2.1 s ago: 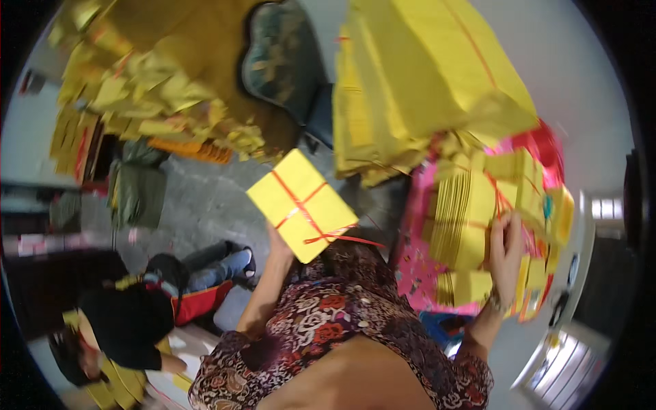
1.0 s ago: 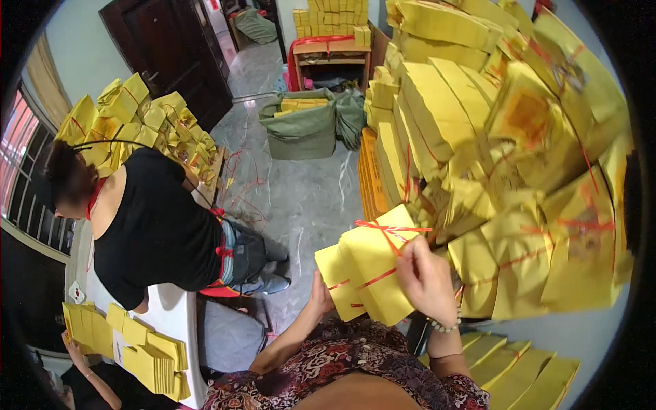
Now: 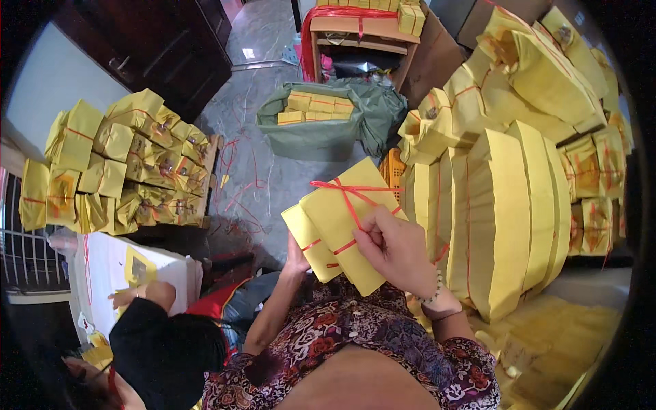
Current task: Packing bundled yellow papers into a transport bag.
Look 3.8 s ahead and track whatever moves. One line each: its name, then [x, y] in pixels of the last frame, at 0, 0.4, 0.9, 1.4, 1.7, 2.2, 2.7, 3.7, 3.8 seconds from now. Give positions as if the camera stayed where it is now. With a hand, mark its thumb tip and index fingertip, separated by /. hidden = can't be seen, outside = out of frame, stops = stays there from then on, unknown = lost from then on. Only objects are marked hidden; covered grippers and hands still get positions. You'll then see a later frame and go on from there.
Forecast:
yellow paper bundle tied with red ribbon: [310, 242] [306, 174] hidden hidden hidden [312, 81] [318, 81] [355, 15] [356, 14]
yellow paper bundle tied with red ribbon: [354, 223] [347, 110] [344, 67] [338, 100] stops
yellow paper bundle tied with red ribbon: hidden hidden hidden hidden hidden [291, 93] [293, 94] [305, 109] [305, 109]
left hand: [295, 217]/[321, 207] [290, 156]/[310, 150] unknown
right hand: [360, 236]/[373, 231] [357, 113]/[365, 112] [359, 56]/[363, 58] [338, 99]/[342, 99] [345, 111]/[349, 112] [316, 75]/[326, 53] [327, 75]/[338, 67] [354, 18]/[372, 10] [354, 17]/[373, 10]

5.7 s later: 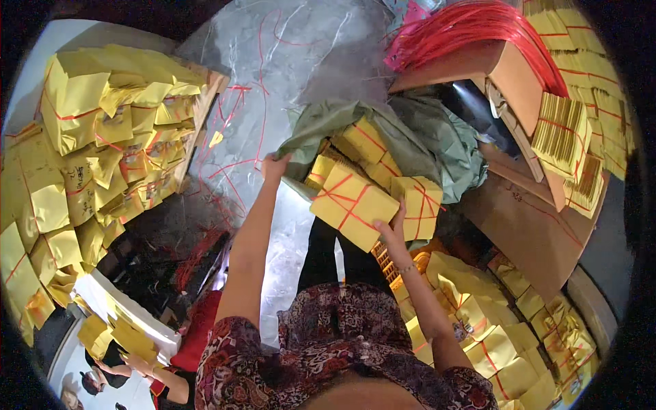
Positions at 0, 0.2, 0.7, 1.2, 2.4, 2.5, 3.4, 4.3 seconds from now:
yellow paper bundle tied with red ribbon: [354, 206] [346, 196] [342, 162] [321, 168] [348, 163] [339, 165] [311, 152] [311, 152]
green woven transport bag: [359, 169] [364, 174] [349, 178] [353, 177] [361, 165] [351, 165] [350, 169] [348, 171]
left hand: [290, 157]/[275, 153] [284, 157]/[288, 155] [272, 149]/[278, 157] [268, 140]/[276, 147] [286, 142]/[290, 141] [279, 145]/[282, 144] [273, 144]/[282, 147] [266, 146]/[270, 153]
right hand: [378, 220]/[402, 199] [368, 211]/[391, 192] [365, 180]/[371, 168] [331, 173]/[361, 170] [300, 167]/[297, 163] [296, 170]/[294, 164] [317, 135]/[321, 126] [335, 150]/[344, 133]

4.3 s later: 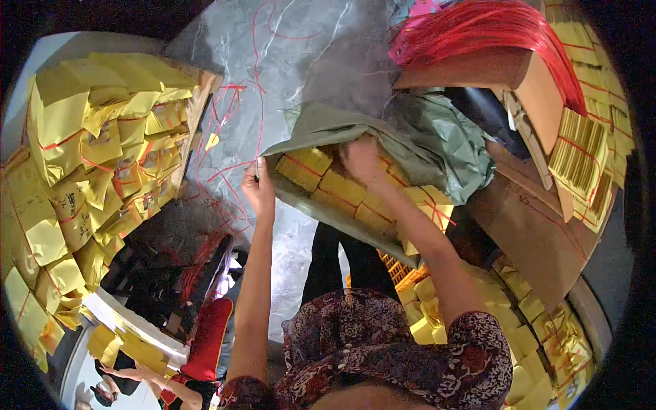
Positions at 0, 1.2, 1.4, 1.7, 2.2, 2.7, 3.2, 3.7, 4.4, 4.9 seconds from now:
yellow paper bundle tied with red ribbon: [430, 212] [430, 212] [430, 212] [430, 212] [430, 212] [430, 212] [426, 221] [415, 211] [404, 213] [382, 173]
yellow paper bundle tied with red ribbon: hidden [364, 154] [359, 144] [356, 150] [332, 147] [341, 137] [341, 137] [341, 137] [340, 133] [340, 139]
left hand: [262, 160]/[267, 165] [342, 144]/[339, 132] [333, 132]/[329, 121] [361, 147]/[362, 123] [328, 124]/[340, 108] [347, 192]/[346, 176] [417, 217]/[398, 183] [387, 181]/[396, 184] [362, 155]/[369, 143] [337, 160]/[342, 149]
right hand: [339, 155]/[348, 136] [373, 144]/[383, 141] [367, 148]/[373, 139] [363, 142]/[352, 139] [342, 135]/[342, 130] [356, 166]/[359, 157] [427, 235]/[438, 226] [412, 235]/[440, 220] [412, 233]/[436, 205] [387, 181]/[411, 167]

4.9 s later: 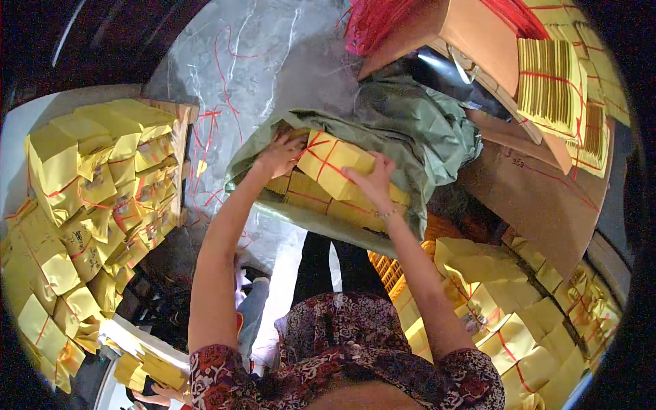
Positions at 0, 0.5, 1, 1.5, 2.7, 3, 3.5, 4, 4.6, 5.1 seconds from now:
yellow paper bundle tied with red ribbon: [336, 166] [337, 164] [336, 158] [333, 152] [327, 164] stops
yellow paper bundle tied with red ribbon: [295, 143] [284, 143] [285, 136] [281, 133] [287, 146] stops
green woven transport bag: [326, 180] [326, 180] [326, 180] [326, 180] [323, 183] [323, 184] [323, 186] [337, 186] [331, 185] [343, 192]
left hand: [298, 164]/[302, 153] [310, 156]/[308, 145] [309, 145]/[313, 131] [299, 152]/[307, 136] unknown
right hand: [346, 173]/[371, 154] [335, 167]/[371, 154] [322, 157]/[366, 144] [310, 152]/[335, 127] [373, 106]/[355, 114] [334, 126]/[326, 124] [358, 115]/[352, 117] [416, 165]/[430, 151] [413, 199]/[412, 199] [436, 215]/[434, 211]

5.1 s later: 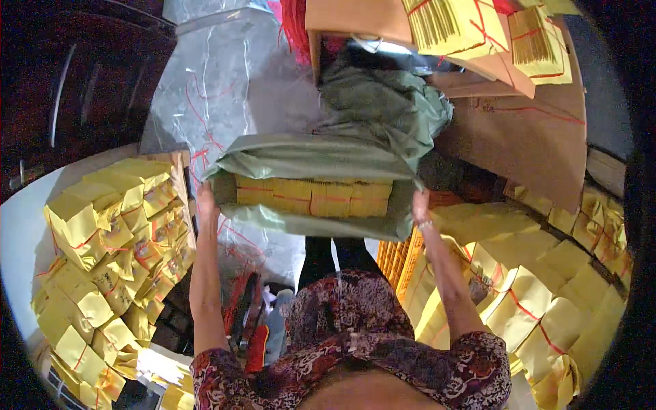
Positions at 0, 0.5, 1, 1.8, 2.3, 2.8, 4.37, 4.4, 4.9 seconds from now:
yellow paper bundle tied with red ribbon: [455, 23] [455, 23] [455, 23] [455, 23] [455, 23] [441, 4] [326, 204] [329, 204] [340, 189]
green woven transport bag: [313, 190] [306, 188] [307, 192] [313, 186] [314, 190] [314, 190] [295, 196] [295, 196] [310, 183]
left hand: [205, 178]/[212, 175] [237, 202]/[219, 216] [238, 224]/[229, 226] [230, 139]/[237, 136] [306, 88]/[289, 82] [438, 24]/[396, 21] [355, 204]/[313, 183] [357, 204]/[316, 182] [364, 203]/[323, 174]
right hand: [416, 186]/[414, 183] [398, 206]/[406, 206] [368, 181]/[370, 156] [401, 165]/[404, 157] [467, 82]/[453, 80] [473, 30]/[458, 29] [383, 181]/[382, 165] [384, 180]/[382, 163] [402, 160]/[412, 152]

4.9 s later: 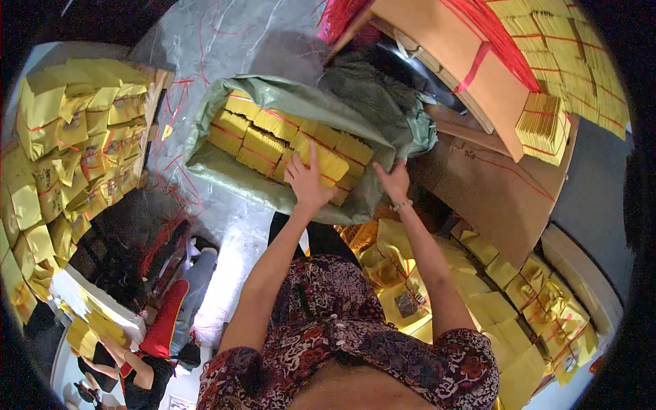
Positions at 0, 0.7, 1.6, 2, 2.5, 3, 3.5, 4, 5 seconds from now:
yellow paper bundle tied with red ribbon: [320, 164] [363, 161] [370, 171] stops
yellow paper bundle tied with red ribbon: [543, 128] [543, 128] [543, 128] [538, 135] [537, 134] [527, 158] [446, 155] [318, 185] [297, 183]
left hand: [335, 187]/[311, 143] [374, 180]/[356, 143] [340, 193]/[325, 165] [355, 213]/[350, 193] [362, 191]/[359, 173] [444, 184]/[425, 153] [441, 199]/[375, 144] [301, 208]/[260, 180] [313, 199]/[279, 162]
right hand: [383, 164]/[394, 162] [395, 160]/[397, 161] [548, 155]/[536, 156] [544, 154]/[528, 147] [542, 150]/[529, 140] [526, 186]/[515, 166] [447, 197]/[429, 169] [377, 196]/[380, 177] [328, 224]/[333, 222]

